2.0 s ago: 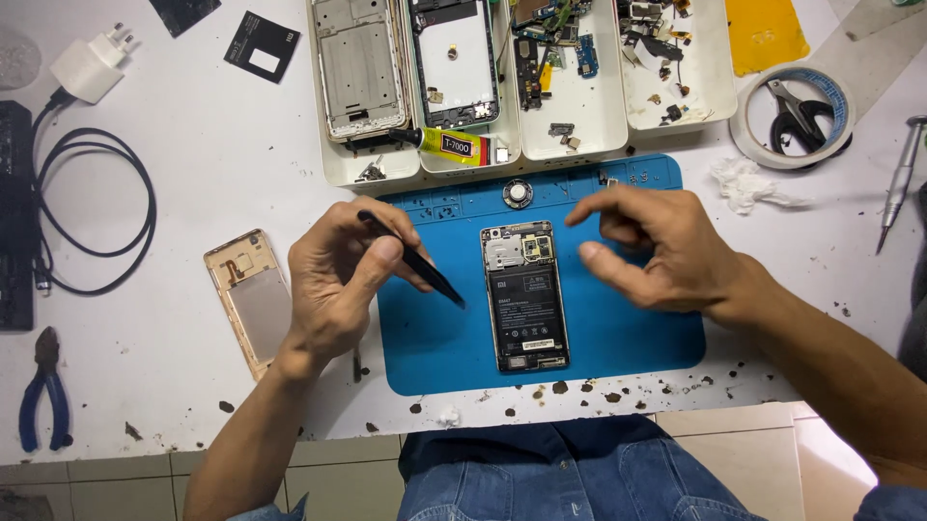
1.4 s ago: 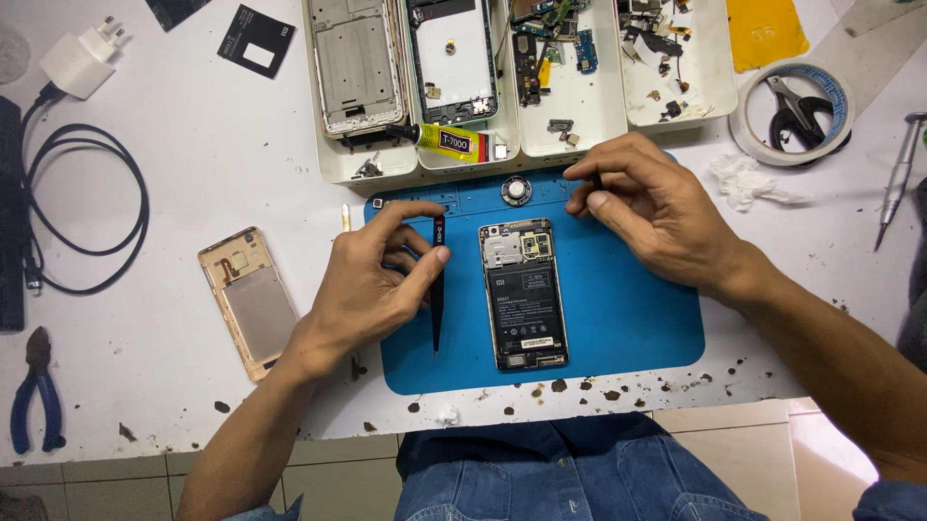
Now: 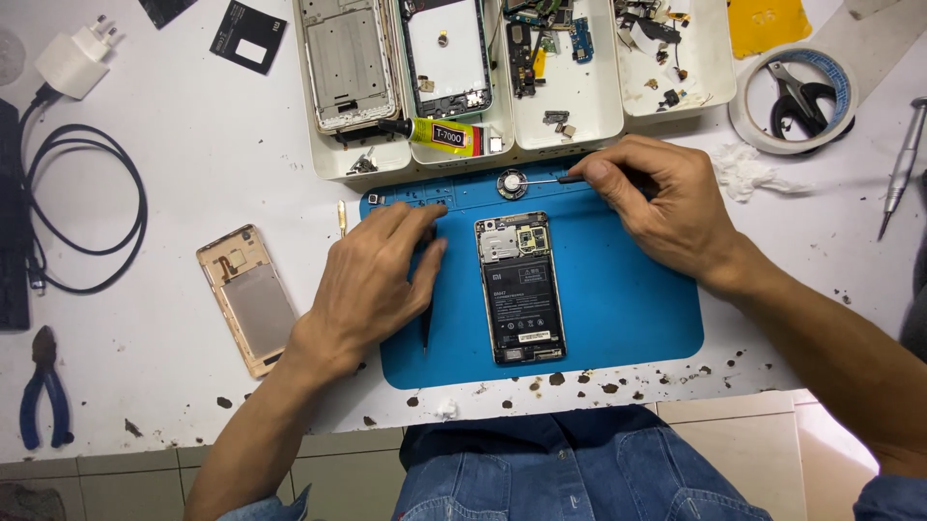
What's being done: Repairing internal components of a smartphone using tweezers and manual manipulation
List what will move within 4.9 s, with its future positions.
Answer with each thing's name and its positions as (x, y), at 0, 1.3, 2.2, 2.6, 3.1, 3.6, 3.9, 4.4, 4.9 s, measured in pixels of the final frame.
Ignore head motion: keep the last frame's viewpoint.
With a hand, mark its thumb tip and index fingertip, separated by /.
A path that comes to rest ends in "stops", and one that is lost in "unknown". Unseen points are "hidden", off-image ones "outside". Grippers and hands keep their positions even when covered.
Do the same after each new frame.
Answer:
small black-handled screwdriver: (571, 179) (565, 193) stops
left hand: (439, 239)/(445, 213) (517, 261)/(513, 201) stops
right hand: (581, 156)/(571, 165) (562, 189)/(553, 182) (556, 199)/(542, 195) (559, 210)/(545, 199) (557, 194)/(541, 188) (560, 203)/(548, 190) (552, 193)/(541, 185) (560, 195)/(553, 185) (563, 199)/(556, 184)

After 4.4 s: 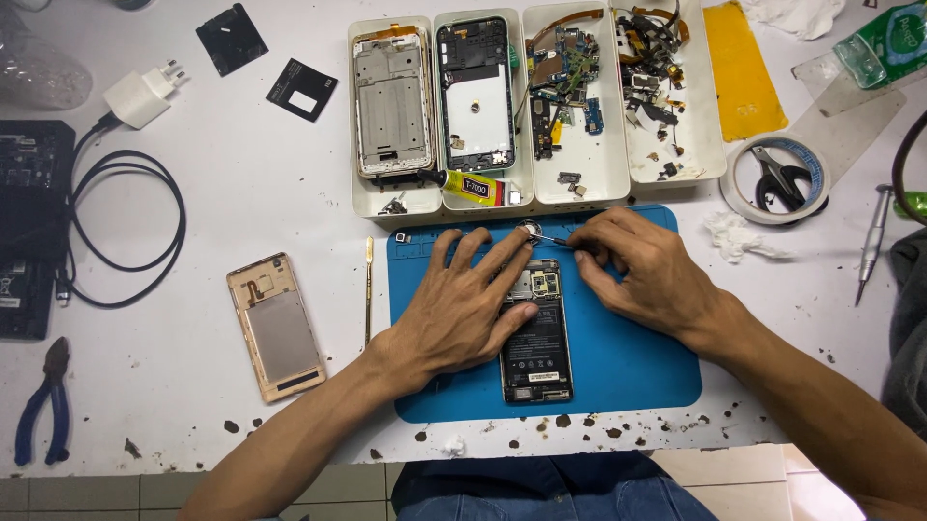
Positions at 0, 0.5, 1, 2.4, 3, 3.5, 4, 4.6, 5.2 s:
small black-handled screwdriver: (571, 245) (573, 246) (582, 247) (547, 261) (538, 277) (533, 281) (533, 288) (525, 295) hidden
left hand: (532, 305)/(530, 251) (534, 304)/(528, 252) (532, 304)/(529, 253) (477, 317)/(491, 299) (468, 320)/(494, 303) (465, 320)/(495, 303) (464, 322)/(496, 302) (497, 303)/(503, 283) (492, 310)/(494, 285)
right hand: (575, 248)/(569, 238) (577, 251)/(572, 238) (589, 254)/(582, 240) (546, 248)/(534, 236) (520, 267)/(508, 263) (514, 275)/(507, 274) (510, 287)/(506, 284) (505, 298)/(497, 304) (504, 304)/(494, 304)

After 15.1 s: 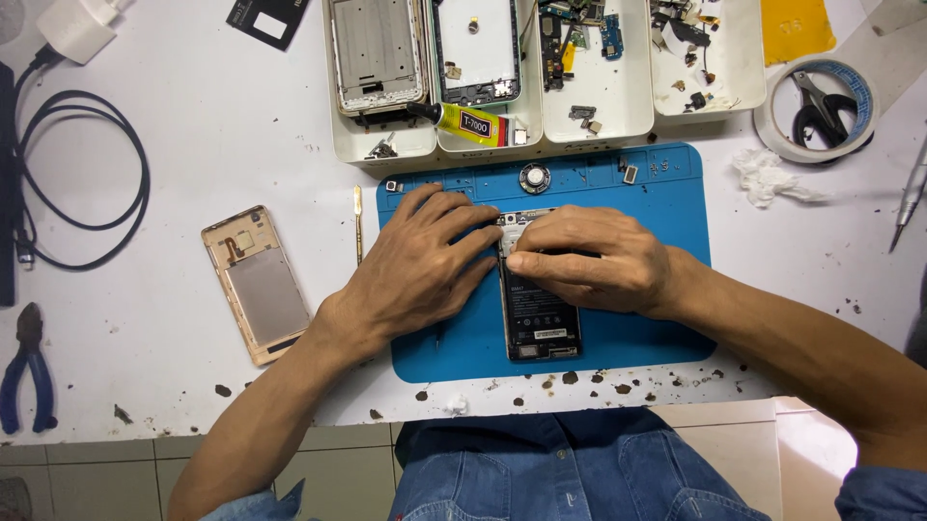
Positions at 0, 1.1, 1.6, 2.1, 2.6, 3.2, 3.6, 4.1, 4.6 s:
right hand: (524, 259)/(508, 267) (525, 258)/(514, 261) (524, 283)/(509, 286) (522, 263)/(506, 272) (514, 256)/(504, 260) (520, 261)/(506, 267) stops

